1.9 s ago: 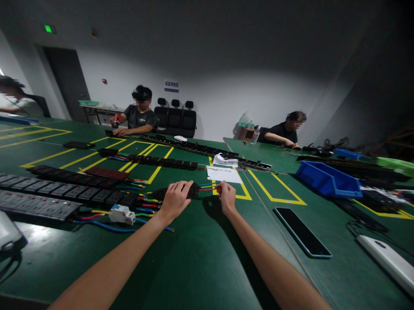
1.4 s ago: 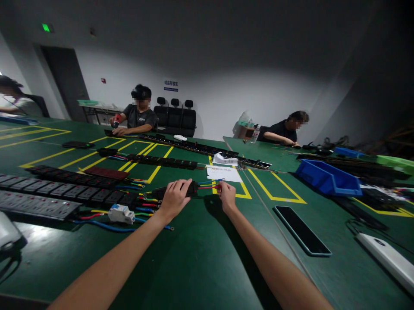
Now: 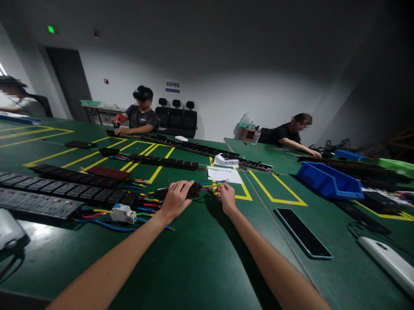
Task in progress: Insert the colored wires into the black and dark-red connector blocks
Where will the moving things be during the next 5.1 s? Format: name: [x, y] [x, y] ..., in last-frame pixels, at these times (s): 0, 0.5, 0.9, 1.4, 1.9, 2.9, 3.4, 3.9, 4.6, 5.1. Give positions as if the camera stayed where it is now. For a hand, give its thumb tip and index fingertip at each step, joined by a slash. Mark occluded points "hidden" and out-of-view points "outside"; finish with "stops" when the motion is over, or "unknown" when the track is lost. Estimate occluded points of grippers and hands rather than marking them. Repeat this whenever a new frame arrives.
right hand: [218, 182]/[218, 187] [217, 184]/[216, 187] [216, 190]/[211, 186] [208, 189]/[208, 189] [207, 190]/[206, 196] [220, 185]/[226, 184] [219, 184]/[226, 186] [217, 182]/[221, 182] [217, 182]/[222, 181] [221, 180]/[224, 179]

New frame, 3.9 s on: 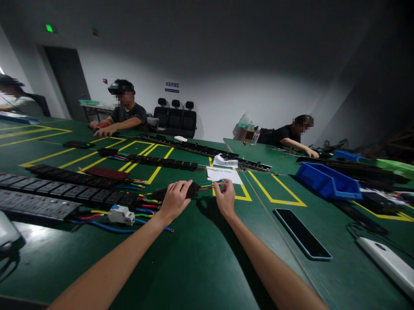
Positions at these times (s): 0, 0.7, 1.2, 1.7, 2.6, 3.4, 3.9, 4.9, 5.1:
right hand: [216, 183]/[220, 183] [217, 182]/[221, 182] [221, 181]/[223, 180] [220, 182]/[226, 181] [211, 183]/[220, 182] [217, 184]/[219, 185] [216, 182]/[215, 186] [211, 184]/[207, 191] [210, 184]/[206, 193]

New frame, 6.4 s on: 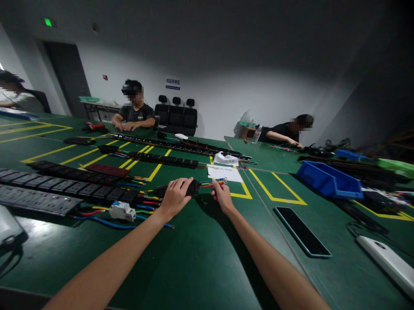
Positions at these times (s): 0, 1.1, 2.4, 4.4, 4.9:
black connector block with colored wires: [184, 188] [184, 188] [179, 191] hidden [121, 162]
right hand: [213, 180]/[209, 188] [212, 183]/[214, 195] [200, 196]/[202, 206] unknown

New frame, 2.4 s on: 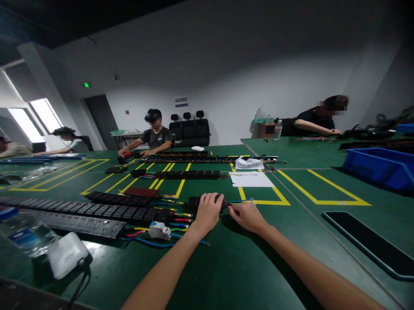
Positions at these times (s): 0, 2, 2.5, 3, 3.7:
black connector block with colored wires: [207, 204] hidden [151, 182] stops
dark-red connector block with colored wires: [141, 192] [141, 192] [145, 191] [149, 190] [202, 197]

